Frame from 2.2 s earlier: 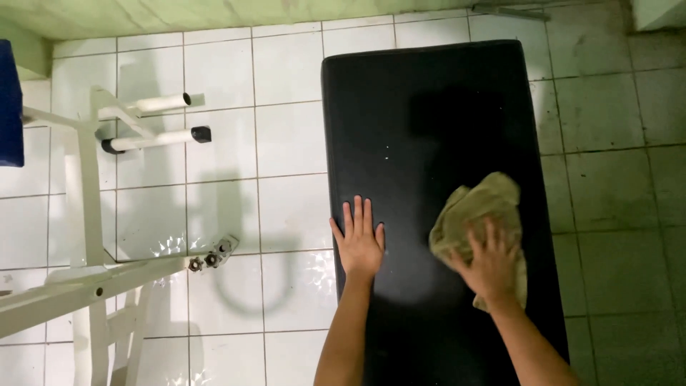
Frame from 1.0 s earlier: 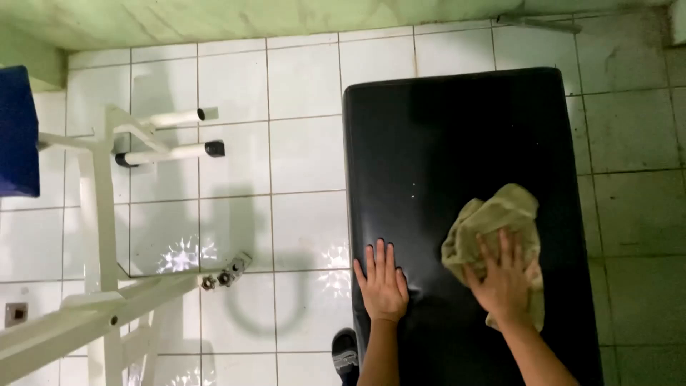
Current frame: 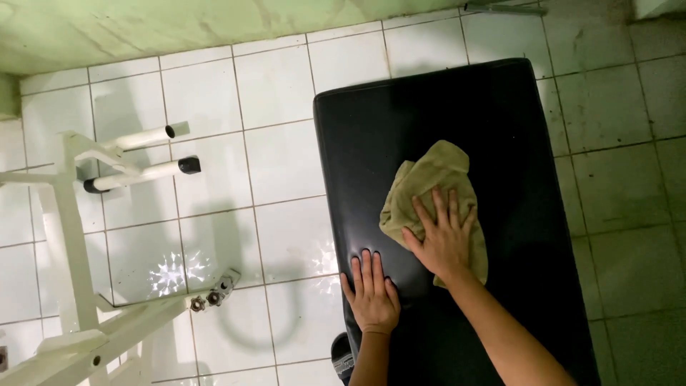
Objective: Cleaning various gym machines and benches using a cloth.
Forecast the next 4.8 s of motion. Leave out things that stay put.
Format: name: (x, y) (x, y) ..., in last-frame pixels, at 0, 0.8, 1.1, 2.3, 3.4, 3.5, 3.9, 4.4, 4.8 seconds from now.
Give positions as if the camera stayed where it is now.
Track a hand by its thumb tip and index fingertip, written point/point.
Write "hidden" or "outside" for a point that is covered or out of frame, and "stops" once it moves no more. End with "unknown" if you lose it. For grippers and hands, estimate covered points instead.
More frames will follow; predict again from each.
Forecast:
olive green cleaning cloth: (438, 212) (443, 236) (457, 179) (424, 149) (418, 169) (419, 150) (404, 178) (372, 160) (401, 136)
left hand: (388, 281)/(374, 255) (368, 227)/(353, 202) (373, 225)/(355, 201) (373, 227)/(351, 206) stops
right hand: (402, 231)/(417, 198) (410, 251)/(409, 218) (420, 177)/(438, 148) (392, 149)/(399, 117) (395, 181)/(403, 140) (394, 156)/(407, 113) (390, 194)/(372, 170) (358, 174)/(338, 154) (381, 137)/(372, 108)

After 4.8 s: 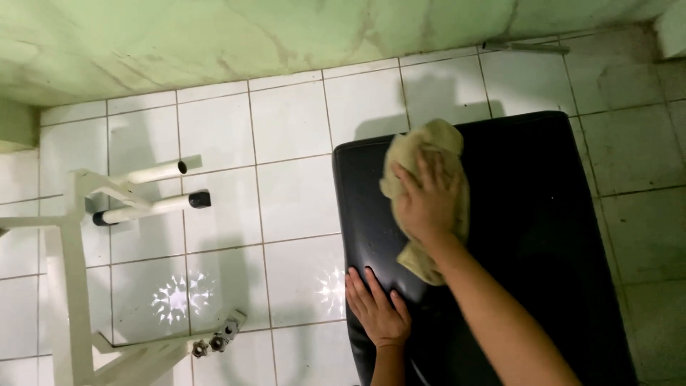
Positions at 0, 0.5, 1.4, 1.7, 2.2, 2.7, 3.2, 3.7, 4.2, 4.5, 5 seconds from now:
olive green cleaning cloth: (427, 193) (442, 201) (433, 177) (423, 239) (451, 205) (523, 192) (511, 239) (520, 245) (487, 182) (498, 256) (478, 214)
left hand: (393, 291)/(367, 270) (393, 288)/(368, 268) (394, 288)/(368, 268) (394, 288)/(369, 267) (395, 287)/(382, 262) stops
right hand: (404, 192)/(395, 162) (425, 206)/(428, 163) (408, 177)/(413, 139) (383, 266)/(394, 213) (422, 215)/(423, 177) (492, 174)/(517, 149) (482, 243)/(483, 208) (492, 252)/(491, 218) (458, 185)/(463, 156) (464, 268)/(468, 230) (440, 215)/(463, 174)

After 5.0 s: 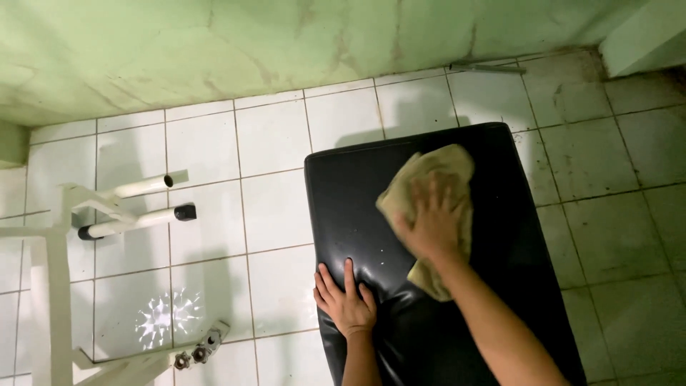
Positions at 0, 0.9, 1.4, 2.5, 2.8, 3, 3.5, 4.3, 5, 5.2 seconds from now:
olive green cleaning cloth: (430, 212) (445, 324) (493, 300) (421, 363) (483, 347) (468, 308) (476, 367) (486, 340) (457, 367) (478, 308)
left hand: (361, 286)/(348, 261) (359, 283)/(348, 258) (368, 320)/(343, 293) outside outside stops
right hand: (397, 215)/(416, 177) (408, 333)/(411, 295) (455, 282)/(483, 256) (392, 377)/(392, 337) (445, 348)/(458, 308) (428, 301)/(454, 270) (439, 369)/(453, 329) (454, 343)/(465, 306) (425, 374)/(431, 334) (439, 298)/(463, 267)

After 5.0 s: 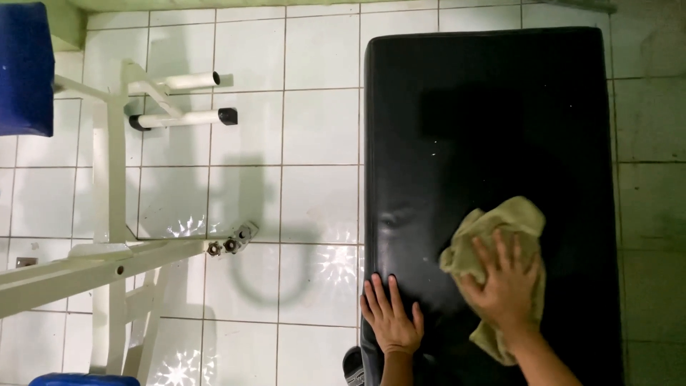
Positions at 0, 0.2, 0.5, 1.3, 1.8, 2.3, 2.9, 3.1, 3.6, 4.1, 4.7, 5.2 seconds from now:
olive green cleaning cloth: (498, 269) (531, 220) (443, 231) (423, 248) (451, 190) (457, 220) (492, 256) (539, 233) (519, 308) (506, 291) (558, 295) (593, 341)
left hand: (416, 304)/(390, 278) (417, 304)/(391, 278) (418, 304)/(392, 278) (416, 306)/(391, 280) (416, 306)/(391, 282) (413, 309)/(389, 283) (414, 305)/(391, 279) (415, 305)/(392, 279) (415, 306)/(394, 279) (413, 305)/(403, 280) (418, 311)/(411, 285) (419, 310)/(407, 285)
right hand: (462, 274)/(476, 237) (491, 206)/(523, 180) (409, 241)/(418, 204) (403, 263)/(395, 230) (425, 188)/(440, 154) (439, 239)/(431, 202) (465, 273)/(467, 234) (508, 226)/(535, 196) (487, 315)/(501, 276) (472, 277)/(507, 251) (516, 275)/(560, 250) (562, 321)/(593, 297)

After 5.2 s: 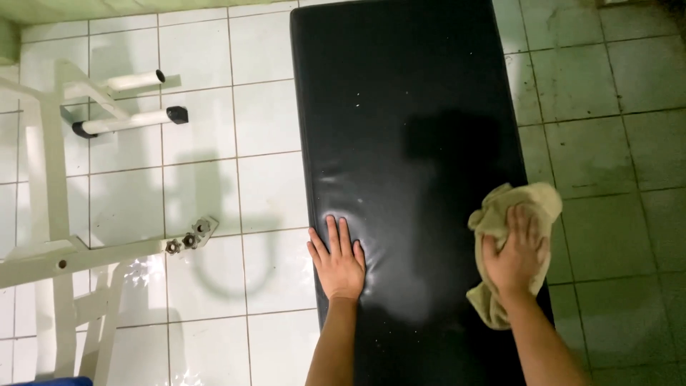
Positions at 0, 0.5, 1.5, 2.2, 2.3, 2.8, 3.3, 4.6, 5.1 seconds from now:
olive green cleaning cloth: (512, 246) (442, 290) (445, 265) (434, 260) (428, 244) (418, 302) (386, 302) (417, 322) (428, 358)
left hand: (358, 242)/(344, 219) (359, 271)/(341, 244) (371, 356)/(352, 327) (371, 352)/(340, 328) (371, 351)/(341, 326) (370, 350)/(339, 326) (357, 357)/(338, 330) outside outside
right hand: (487, 234)/(509, 207) (425, 302)/(418, 267) (426, 278)/(421, 242) (416, 270)/(412, 234) (405, 248)/(410, 212) (403, 318)/(389, 284) (364, 307)/(366, 273) (393, 317)/(405, 288) (410, 372)/(398, 341)

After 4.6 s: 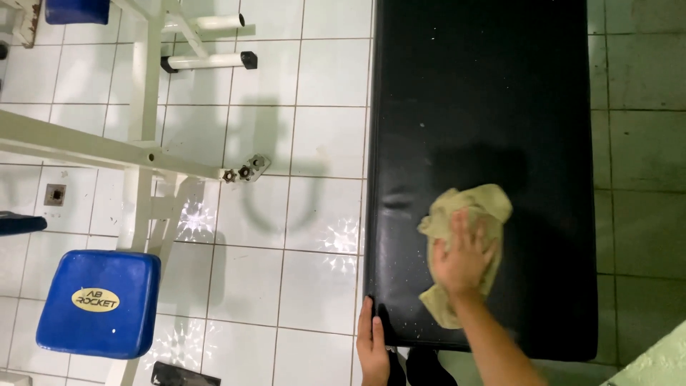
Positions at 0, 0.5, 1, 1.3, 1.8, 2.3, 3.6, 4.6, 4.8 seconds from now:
olive green cleaning cloth: (463, 246) (468, 281) (412, 304) (476, 270) (458, 301) (462, 263) (516, 219) (467, 267) (499, 265)
left hand: (377, 322)/(370, 301) (360, 318)/(357, 307) (348, 315)/(343, 303) (365, 310)/(350, 293) (425, 303)/(409, 274) (416, 305)/(400, 279) (421, 315)/(412, 287) (422, 320)/(414, 291) (422, 321)/(414, 292)
right hand: (439, 241)/(457, 213) (447, 294)/(442, 261) (393, 332)/(387, 296) (445, 277)/(463, 242) (430, 322)/(432, 289) (432, 264)/(454, 232) (478, 204)/(518, 184) (434, 276)/(456, 238) (466, 273)/(489, 235)

